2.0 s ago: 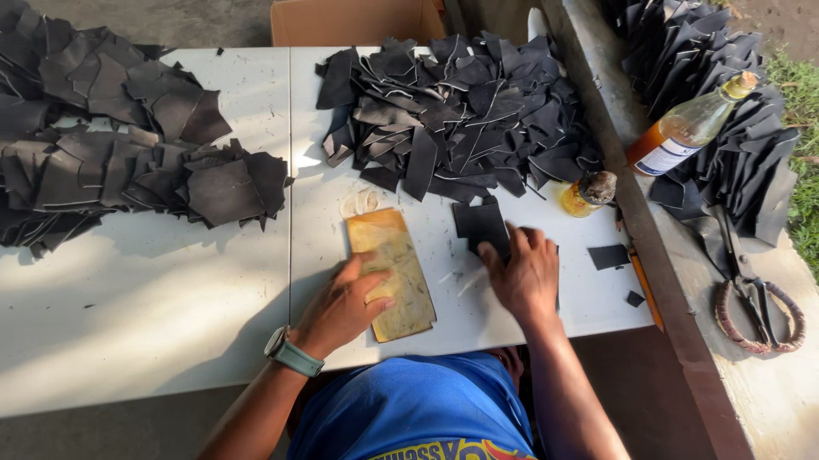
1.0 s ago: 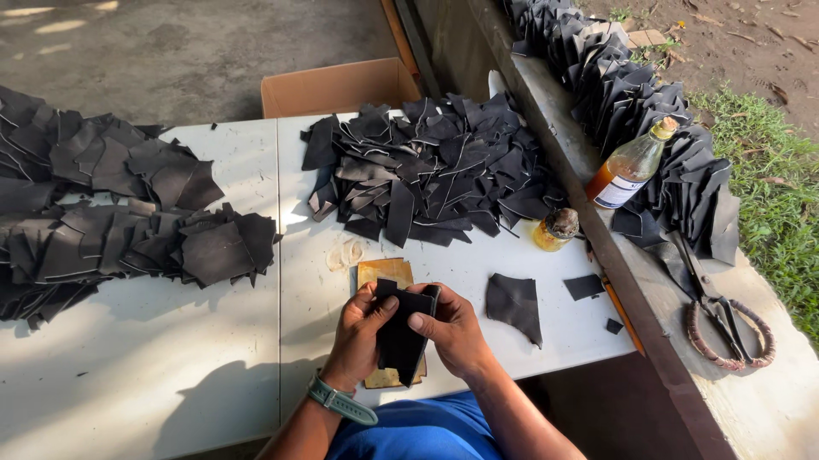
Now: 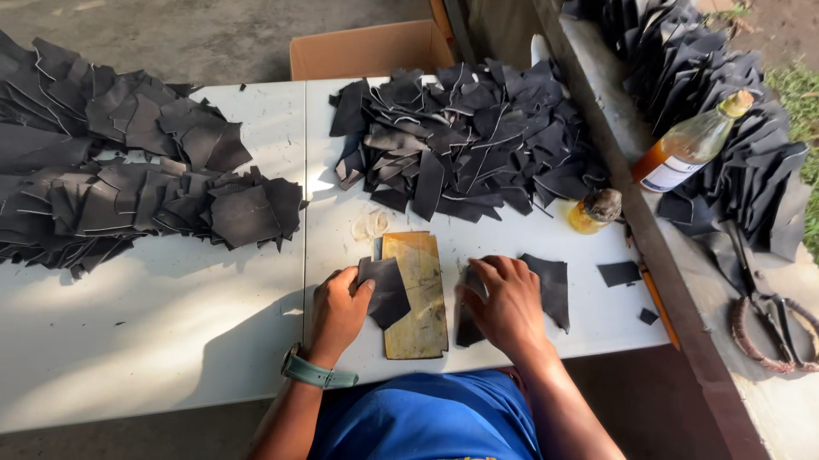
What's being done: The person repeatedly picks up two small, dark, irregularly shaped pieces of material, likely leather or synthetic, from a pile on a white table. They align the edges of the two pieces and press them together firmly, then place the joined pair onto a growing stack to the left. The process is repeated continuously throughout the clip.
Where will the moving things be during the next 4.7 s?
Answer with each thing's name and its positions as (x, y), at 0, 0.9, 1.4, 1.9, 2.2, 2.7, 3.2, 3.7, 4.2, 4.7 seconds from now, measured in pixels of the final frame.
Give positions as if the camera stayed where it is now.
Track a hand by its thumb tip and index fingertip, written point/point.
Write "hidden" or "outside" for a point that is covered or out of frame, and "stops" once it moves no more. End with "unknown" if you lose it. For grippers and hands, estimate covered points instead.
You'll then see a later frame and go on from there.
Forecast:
yellow rectangular template board: (413, 295) (413, 294) (423, 280) (422, 278) (423, 274) (431, 273) (377, 259) (376, 268) (379, 265) (395, 267)
notched black leather piece: (384, 290) (402, 290) (413, 272) (413, 276) (416, 272) (422, 268) (365, 259) (363, 264) (366, 262) (382, 269)
narrow tapered black leather piece: (471, 310) (454, 326) (454, 326) (454, 326) (454, 326) (454, 326) (454, 326) (458, 313) (465, 285) (420, 266)
left hand: (369, 283)/(361, 284) (382, 267)/(382, 275) (392, 249)/(394, 259) (392, 253)/(393, 260) (397, 260)/(399, 255) (414, 303)/(400, 241) (375, 275)/(373, 241) (374, 282)/(371, 250) (379, 279)/(375, 246) (394, 284)/(389, 251)
right hand: (463, 291)/(472, 260) (450, 271)/(438, 247) (435, 290)/(458, 226) (430, 296)/(458, 227) (428, 292)/(464, 222) (434, 292)/(471, 221) (488, 269)/(491, 259) (468, 330)/(484, 288) (485, 302)/(482, 274) (450, 278)/(453, 264)

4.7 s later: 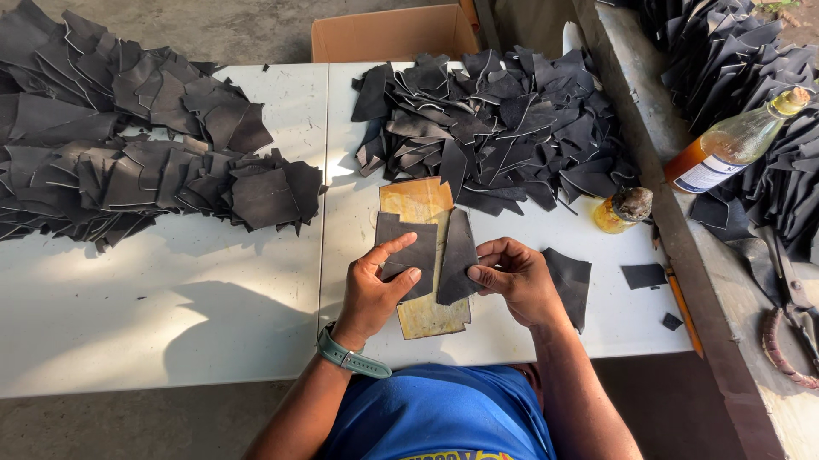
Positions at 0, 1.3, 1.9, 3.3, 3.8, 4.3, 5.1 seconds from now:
yellow rectangular template board: (425, 258) (423, 258) (425, 258) (393, 278) (395, 274) (409, 250) (406, 256)
notched black leather piece: (406, 256) (406, 256) (408, 256) (390, 263) (390, 260) (395, 241) (391, 251)
narrow tapered black leather piece: (457, 261) (454, 259) (453, 258) (346, 320) (375, 303) (403, 278) (444, 269)
left hand: (418, 273)/(414, 238) (417, 273)/(414, 239) (418, 274)/(415, 240) (398, 190)/(413, 260) (389, 187)/(412, 255) (392, 206)/(418, 208) (392, 266)/(396, 246)
right hand: (475, 269)/(478, 254) (473, 272)/(473, 258) (472, 271)/(473, 258) (482, 269)/(421, 275) (490, 262)/(427, 265) (490, 261)/(449, 253) (458, 295)/(452, 264)

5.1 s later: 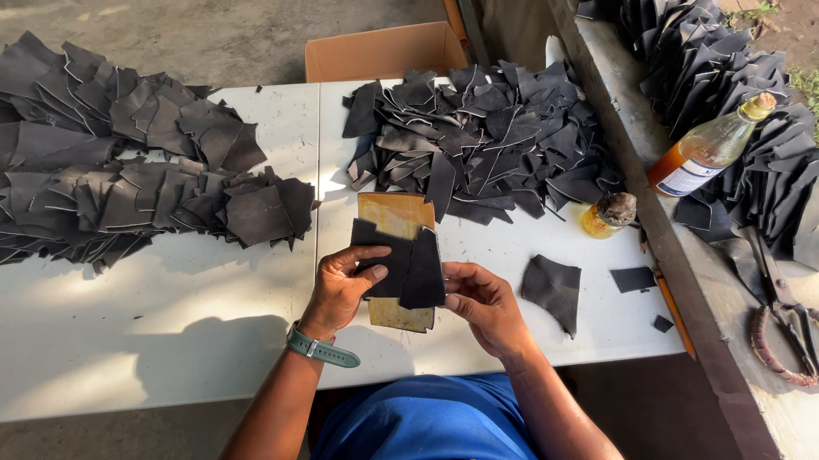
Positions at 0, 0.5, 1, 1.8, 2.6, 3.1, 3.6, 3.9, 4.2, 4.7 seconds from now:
yellow rectangular template board: (398, 262) (410, 264) (405, 259) (409, 273) stops
notched black leather piece: (383, 258) (395, 263) (390, 257) (397, 267) (418, 255) (426, 255) (417, 247) (417, 247) (418, 245) (422, 290)
narrow tapered black leather piece: (424, 272) (433, 269) (447, 264) (431, 272) (459, 268) (465, 271) (461, 258) (461, 256) (462, 252) (462, 287)
left hand: (384, 272)/(388, 253) (399, 273)/(403, 247) (392, 269)/(396, 243) (400, 273)/(374, 225) (424, 286)/(426, 260) (429, 286)/(432, 261) (432, 275)/(420, 246) (431, 274)/(417, 248) (438, 269)/(424, 253) (432, 279)/(433, 262)
right hand: (449, 300)/(443, 270) (446, 280)/(445, 271) (461, 270)/(464, 269) (440, 282)/(441, 275) (457, 295)/(445, 274) (467, 300)/(451, 284) (449, 288)/(446, 271) (445, 285)/(446, 272) (447, 268)/(446, 263) (458, 294)/(455, 280)

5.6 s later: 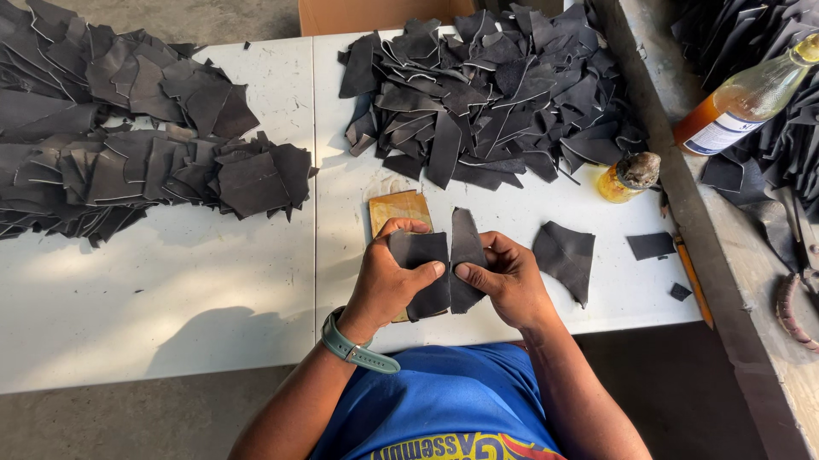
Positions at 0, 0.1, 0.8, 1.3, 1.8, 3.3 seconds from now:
narrow tapered black leather piece: (467, 262) (466, 262) (461, 261) (464, 279) (463, 272) (453, 279)
left hand: (439, 267)/(427, 233) (439, 266)/(425, 235) (435, 265)/(424, 239) (436, 248)/(435, 239) (439, 250)/(437, 241) (443, 262)/(437, 252)

